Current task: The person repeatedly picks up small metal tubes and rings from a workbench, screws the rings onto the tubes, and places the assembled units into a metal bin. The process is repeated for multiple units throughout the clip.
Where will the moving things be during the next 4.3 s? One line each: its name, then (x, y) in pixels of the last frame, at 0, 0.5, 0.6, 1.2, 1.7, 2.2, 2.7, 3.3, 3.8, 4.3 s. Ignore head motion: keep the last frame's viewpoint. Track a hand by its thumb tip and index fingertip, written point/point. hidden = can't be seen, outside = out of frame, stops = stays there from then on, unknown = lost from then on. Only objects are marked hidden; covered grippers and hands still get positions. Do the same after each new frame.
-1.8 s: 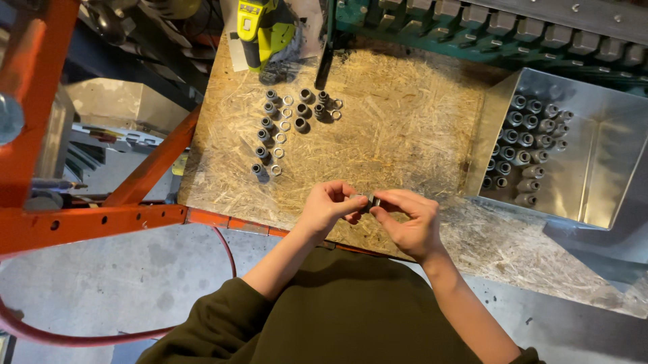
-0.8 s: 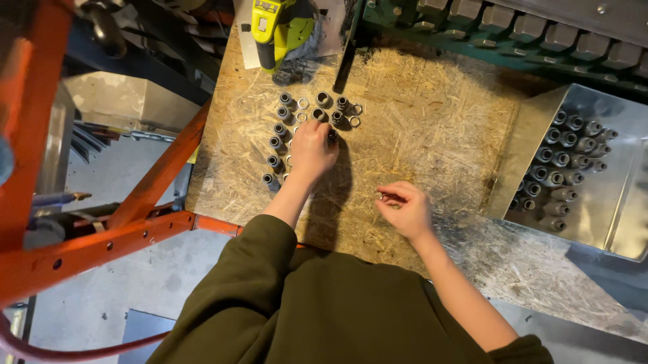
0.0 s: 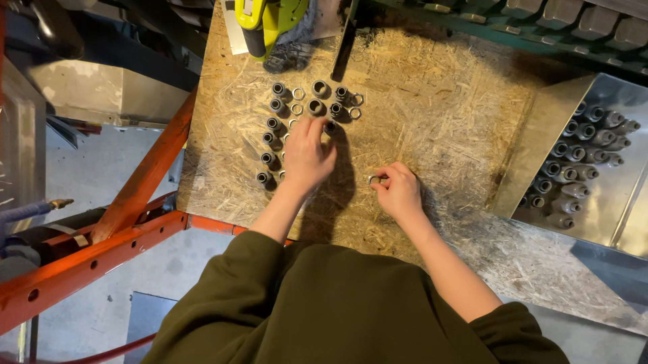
silver metal ring nut: (374, 181) (361, 145) (355, 137) (350, 129) stops
gray threaded tube fitting: (613, 160) (613, 160) (613, 160) (613, 160) (613, 160) (613, 160) (613, 160) (613, 160) (612, 196) (440, 242)
left hand: (335, 145)/(326, 123) (334, 183)/(335, 169) (334, 186)/(335, 173) (329, 188)/(331, 176) (329, 188)/(331, 176) (338, 190)/(339, 179) (376, 207)/(377, 196) (385, 216)/(390, 206) (391, 218)/(395, 206) (441, 257)/(444, 230)
right hand: (373, 186)/(377, 175) (358, 149)/(363, 143) (359, 139)/(362, 134) (354, 132)/(357, 127) (353, 137)/(356, 127) (377, 163)/(383, 145) (516, 208)/(532, 198) (586, 165)/(597, 144) (591, 193)/(617, 186) (431, 249)/(446, 226)

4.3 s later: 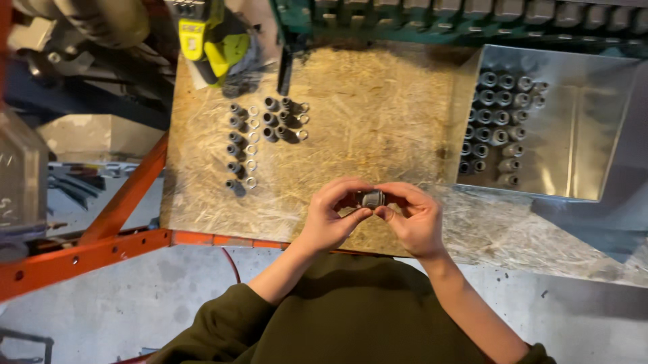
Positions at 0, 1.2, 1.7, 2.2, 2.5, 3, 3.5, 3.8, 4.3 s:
gray threaded tube fitting: (375, 199) (354, 213) (354, 218) (351, 217) (353, 213) (349, 212) (356, 205) (351, 206) (356, 199)
gray domed fitting cap: (367, 199) (333, 219) (333, 225) (331, 224) (333, 219) (327, 219) (334, 210) (330, 209) (334, 201)
silver metal ring nut: (384, 199) hidden hidden hidden (360, 212) hidden hidden hidden (363, 199)
left hand: (374, 210)/(371, 185) (348, 207)/(348, 211) (350, 214)/(339, 223) (347, 210)/(338, 219) (348, 232)/(346, 191) (341, 195)/(339, 225) (352, 205)/(348, 197) (341, 188)/(340, 215) (351, 203)/(348, 190)
right hand: (371, 209)/(381, 187) (349, 219)/(355, 205) (350, 222)/(355, 207) (349, 223)/(354, 207) (352, 216)/(357, 203) (347, 219)/(346, 214) (352, 210)/(357, 202) (348, 211)/(351, 206) (349, 207)/(358, 197)

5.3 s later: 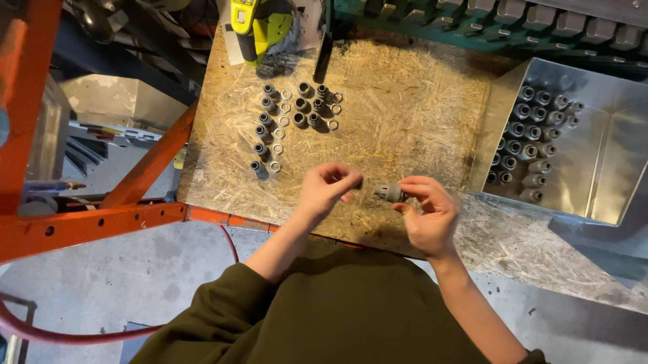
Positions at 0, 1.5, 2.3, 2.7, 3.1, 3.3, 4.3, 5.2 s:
gray threaded tube fitting: (390, 192) (382, 197) (378, 206) (372, 210) (370, 209) (374, 209) (369, 211) (366, 216)
gray domed fitting cap: (355, 182) (295, 136) stops
silver metal ring nut: (402, 193) (393, 198) (391, 207) (387, 211) (386, 209) (390, 210) (386, 213) (382, 217)
left hand: (359, 172)/(356, 177) (382, 208)/(385, 186) (382, 217)/(380, 196) (378, 218)/(377, 200) (378, 215)/(374, 203) (380, 214)/(377, 202) (376, 219)/(373, 203) (374, 223)/(370, 206)
right hand: (387, 201)/(400, 188) (385, 201)/(392, 189) (384, 212)/(387, 206) (379, 219)/(384, 209) (376, 216)/(381, 207) (383, 218)/(384, 205) (376, 225)/(382, 208) (372, 233)/(381, 208)

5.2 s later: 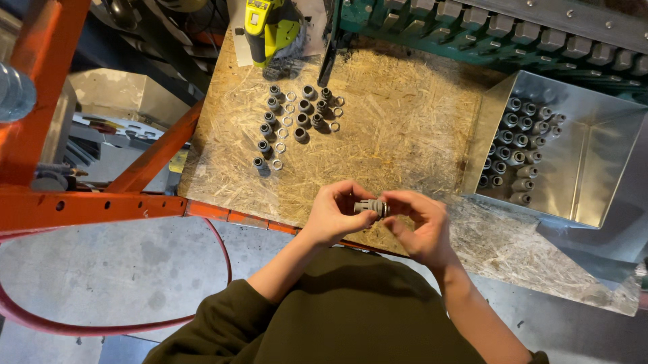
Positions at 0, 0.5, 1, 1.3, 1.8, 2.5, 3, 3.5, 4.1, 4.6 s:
gray threaded tube fitting: (370, 207) (366, 206) (369, 207) (367, 207) (367, 206) (362, 203) (331, 181) (318, 142) (316, 139) (317, 136)
silver metal ring nut: (385, 208) (381, 207) (382, 208) (380, 209) (380, 207) (374, 204) (369, 191) (344, 153) (334, 143) (335, 139)
left hand: (376, 215)/(372, 201) (374, 216)/(370, 202) (371, 204)/(370, 203) (370, 205)/(370, 203) (371, 206)/(369, 202) (368, 202)/(366, 200) (339, 186)/(335, 172) (319, 152)/(316, 140) (319, 152)/(312, 135) (317, 183)/(312, 172)
right hand: (376, 222)/(385, 198) (375, 216)/(380, 197) (373, 219)/(382, 193) (376, 216)/(376, 203) (370, 221)/(378, 191) (371, 211)/(374, 195) (363, 199)/(366, 186) (340, 160)/(347, 147) (334, 153)/(340, 140) (337, 154)/(345, 140)

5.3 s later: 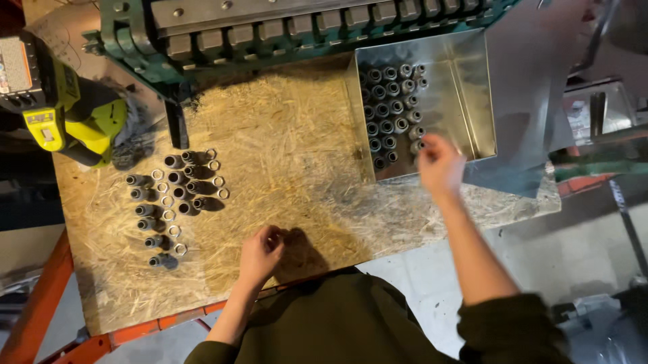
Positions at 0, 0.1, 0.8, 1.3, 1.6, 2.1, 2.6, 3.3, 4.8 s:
gray threaded tube fitting: (421, 84) (421, 84) (426, 94) (332, 211) (291, 245) (269, 261) stops
gray domed fitting cap: hidden hidden hidden (327, 216) (281, 252) (255, 270) (251, 273) stops
left hand: (282, 241)/(281, 235) (287, 240)/(286, 232) (290, 238)/(288, 229) (305, 238)/(297, 210) (290, 252)/(282, 230) (274, 255)/(268, 249) (272, 266)/(261, 247) (265, 269)/(261, 256) (266, 258)/(261, 251)
right hand: (420, 151)/(421, 140) (435, 131)/(433, 116) (419, 101)/(424, 87) (337, 216)/(343, 200) (296, 248)/(295, 233) (271, 261)/(269, 248) (269, 266)/(268, 251) (274, 260)/(273, 246) (271, 260)/(271, 244)

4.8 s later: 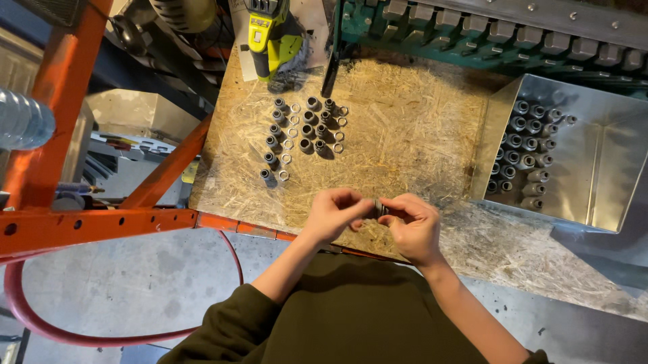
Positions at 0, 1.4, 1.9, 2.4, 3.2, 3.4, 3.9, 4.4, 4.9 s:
gray domed fitting cap: (369, 209) (364, 207) (349, 191) (306, 161) (306, 157) stops
left hand: (376, 207)/(372, 201) (370, 208)/(364, 205) (353, 187)/(352, 191) (307, 166)/(300, 151) (311, 167)/(300, 143) (311, 167)/(300, 140) (371, 217)/(369, 196) (376, 216)/(372, 206) (381, 219)/(378, 196)

